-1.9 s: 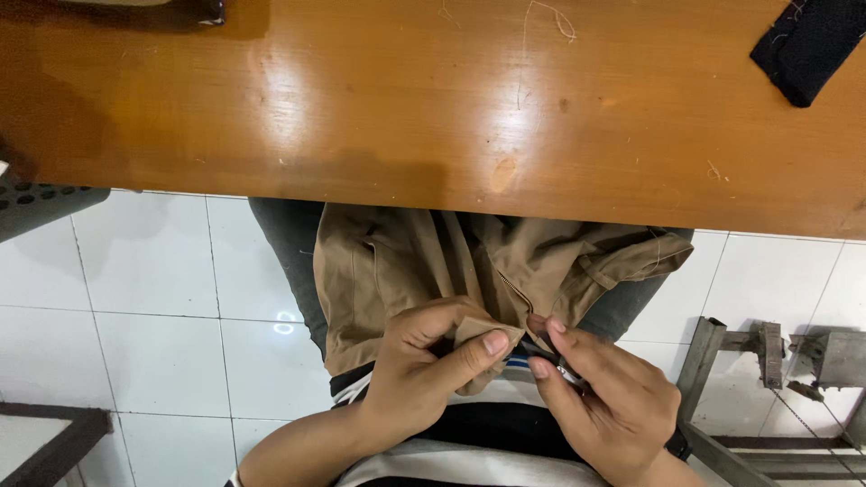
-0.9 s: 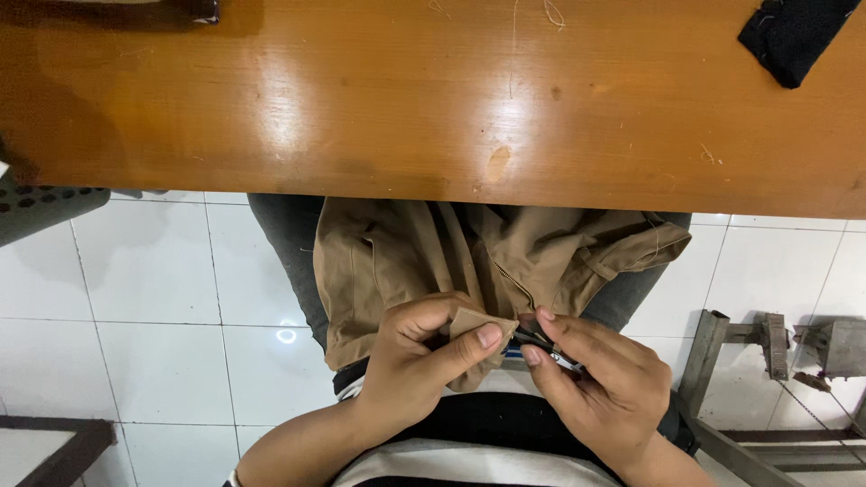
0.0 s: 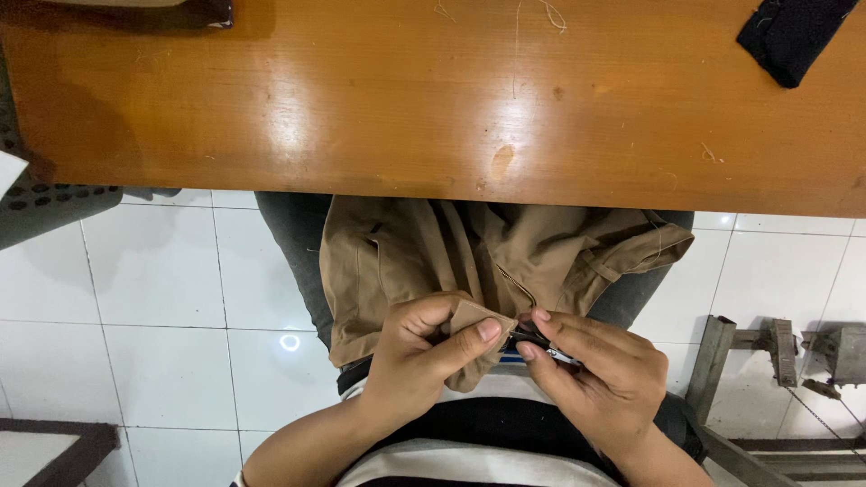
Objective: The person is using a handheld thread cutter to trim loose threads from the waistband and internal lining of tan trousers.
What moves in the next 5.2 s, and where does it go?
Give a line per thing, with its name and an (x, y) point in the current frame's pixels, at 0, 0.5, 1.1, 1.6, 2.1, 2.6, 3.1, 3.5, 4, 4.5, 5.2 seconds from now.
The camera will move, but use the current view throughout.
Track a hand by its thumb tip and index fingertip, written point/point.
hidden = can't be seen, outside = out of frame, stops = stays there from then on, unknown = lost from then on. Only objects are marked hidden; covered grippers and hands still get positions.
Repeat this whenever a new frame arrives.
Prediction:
black thread cutter: (545, 345) (546, 342) (546, 341) (550, 338) (543, 348) (544, 341) (530, 331) (530, 330) (527, 328) (579, 335) (577, 300)
left hand: (496, 326)/(491, 345) (494, 321)/(483, 344) (495, 322)/(482, 346) (497, 322)/(488, 343) (492, 321)/(485, 341) (495, 321)/(489, 342) (499, 320)/(502, 332) (499, 321)/(494, 343) (493, 317)/(494, 335) (494, 318)/(476, 348) (490, 308)/(461, 344)
right hand: (520, 343)/(539, 317) (519, 345)/(535, 315) (519, 342)/(538, 312) (528, 337)/(550, 314) (513, 347)/(538, 316) (517, 338)/(532, 311) (516, 332)/(531, 313) (523, 336)/(533, 316) (513, 335)/(525, 308) (535, 351)/(544, 299) (534, 292)/(524, 302)

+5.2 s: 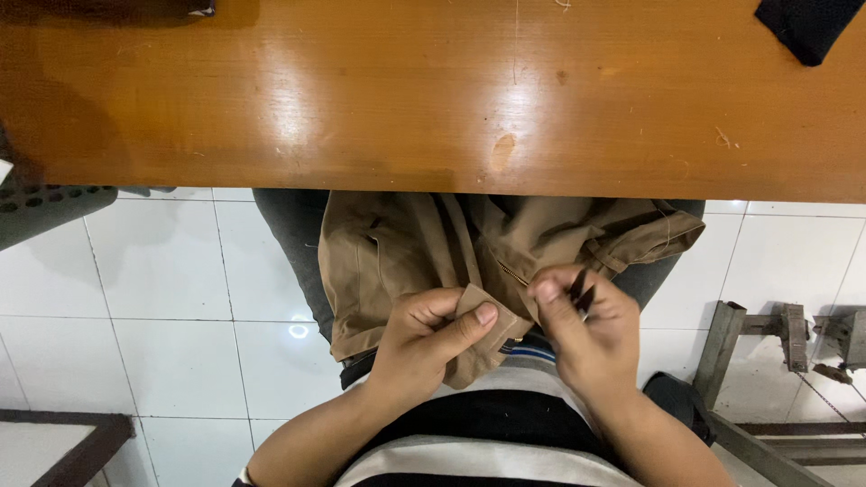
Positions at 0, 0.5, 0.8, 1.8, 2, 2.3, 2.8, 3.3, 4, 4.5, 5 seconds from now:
black thread cutter: (583, 298) (538, 340) (525, 338) (530, 335) (528, 331) (539, 345) (534, 349) (526, 342) (549, 335) (566, 327) (560, 325)
left hand: (491, 308)/(461, 345) (478, 288)/(466, 327) (481, 291)/(466, 332) (488, 313)/(446, 357) (489, 313)/(445, 358) (498, 319)/(457, 357) (507, 323)/(473, 366) (509, 319)/(466, 357) (505, 313)/(471, 345) (490, 304)/(475, 261) (506, 325)/(514, 303)
right hand: (538, 290)/(528, 299) (513, 338)/(532, 307) (513, 333)/(528, 315) (520, 333)/(535, 321) (524, 334)/(536, 321) (531, 353)/(544, 325) (533, 355)/(535, 332) (530, 349)/(531, 325) (517, 350)/(528, 317) (518, 322)/(523, 322) (523, 328)/(532, 322)

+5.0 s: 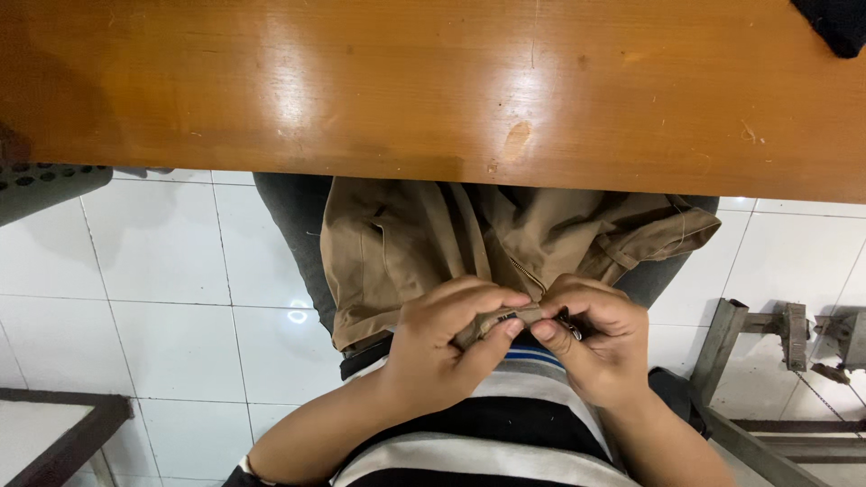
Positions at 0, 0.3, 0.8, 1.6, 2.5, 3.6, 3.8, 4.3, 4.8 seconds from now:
black thread cutter: (571, 325) (598, 329) (543, 324) (544, 322) (533, 325) (536, 326) (535, 325) (597, 322) (581, 316)
left hand: (517, 324)/(525, 301) (510, 314)/(518, 300) (520, 328)/(524, 312) (521, 330)/(525, 314) (509, 315)/(524, 318) (511, 322)/(523, 325) (513, 319)/(521, 323) (512, 317)/(530, 315) (508, 327)/(518, 284)
right hand: (532, 326)/(542, 320) (557, 346)/(563, 289) (535, 339)/(543, 306) (535, 336)/(538, 303) (531, 330)/(541, 308) (536, 337)/(540, 315) (536, 332)/(542, 316) (564, 341)/(554, 304) (538, 308)/(553, 327)

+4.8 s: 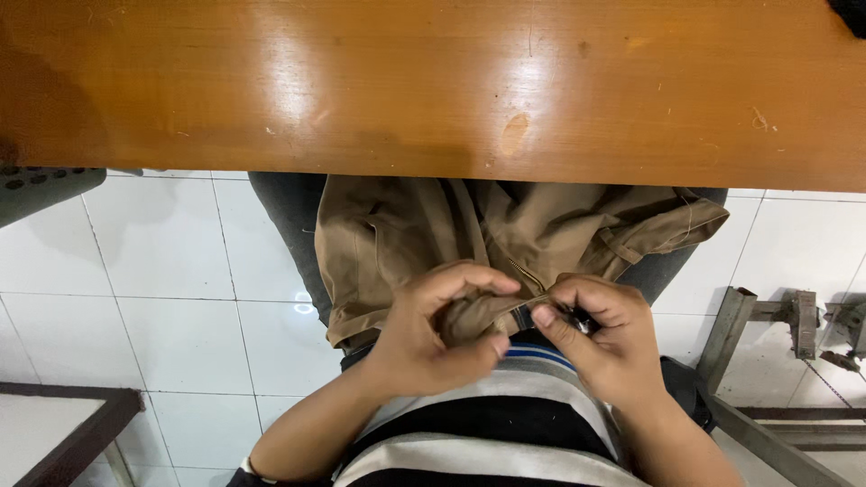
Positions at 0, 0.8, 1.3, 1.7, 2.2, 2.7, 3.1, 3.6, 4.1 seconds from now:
tan trousers: (484, 254) (483, 256) (489, 254) (494, 252) (499, 250) (498, 252) (499, 254) (521, 242) (525, 234)
black thread cutter: (580, 318) (589, 300) (686, 277) (714, 282) (550, 328) (579, 307) (590, 298) (715, 256) (609, 286)
left hand: (504, 331)/(514, 286) (489, 308)/(494, 311) (489, 318)/(477, 264) (484, 294)/(471, 310) (496, 306)/(472, 306) (487, 287)/(482, 320) (495, 283)/(496, 313) (473, 290)/(477, 292) (446, 258)/(465, 259)
right hand: (536, 310)/(551, 329) (544, 284)/(558, 311) (654, 260)/(657, 289) (666, 245)/(673, 249) (555, 296)/(510, 274) (530, 278)/(543, 245) (535, 273)/(534, 267) (675, 225)/(668, 235) (572, 247)/(578, 245)

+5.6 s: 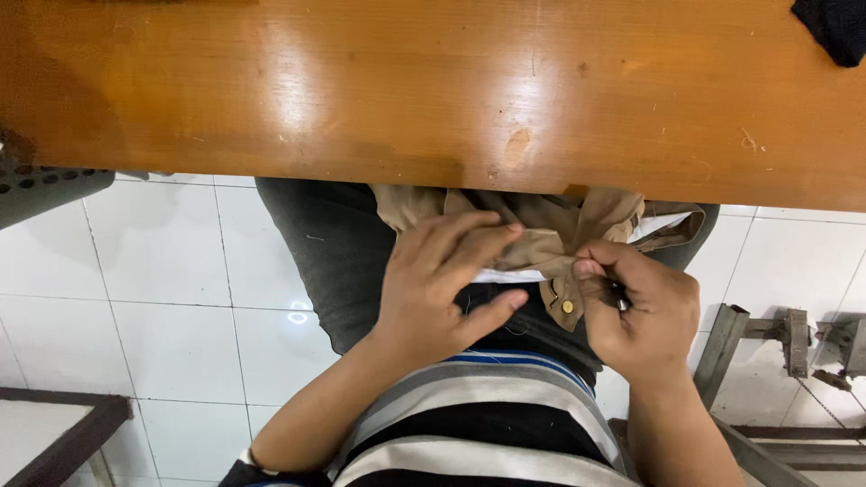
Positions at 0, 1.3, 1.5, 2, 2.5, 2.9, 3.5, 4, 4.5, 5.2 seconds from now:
tan trousers: (530, 243) (520, 254) (518, 256) (523, 253) (529, 249) (522, 230) (527, 241) stops
black thread cutter: (618, 296) (532, 343) (566, 343) (678, 315) (673, 330) (605, 314) (645, 277) (572, 312) (550, 302) (554, 311)
left hand: (522, 291)/(517, 234) (501, 281)/(515, 291) (498, 281)/(510, 291) (498, 282)/(507, 294) (510, 298)/(511, 275) (534, 278)/(556, 260) (527, 269)/(535, 264) (505, 256)/(509, 260) (516, 274)/(529, 272) (521, 279)/(528, 283)
right hand: (586, 258)/(575, 261) (541, 297)/(527, 290) (546, 298)/(544, 295) (641, 283)/(640, 283) (619, 299)/(622, 297) (560, 290)/(558, 300) (603, 247)/(601, 241) (547, 304)/(573, 272) (538, 295)/(551, 282) (538, 297)/(553, 284)

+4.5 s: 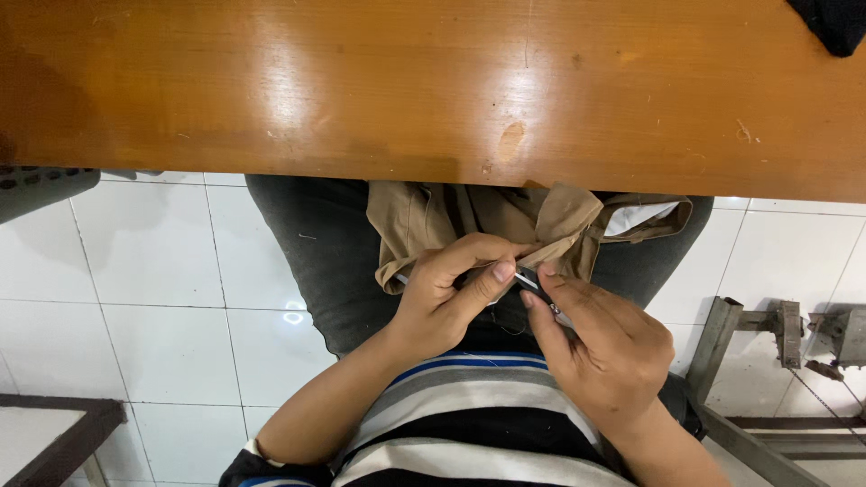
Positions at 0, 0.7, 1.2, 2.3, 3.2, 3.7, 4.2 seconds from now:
black thread cutter: (545, 298) (550, 306) (545, 292) (563, 306) (679, 258) (834, 263) hidden
left hand: (510, 270)/(524, 268) (516, 275)/(522, 278) (520, 275)/(528, 283) (498, 265)/(499, 268) (510, 274)/(501, 236) (472, 258)/(479, 227) (467, 244)/(472, 216)
right hand: (533, 291)/(547, 277) (534, 293)/(548, 279) (552, 297)/(559, 287) (545, 292)/(560, 276) (618, 247)/(615, 250) (806, 253)/(773, 269) unknown

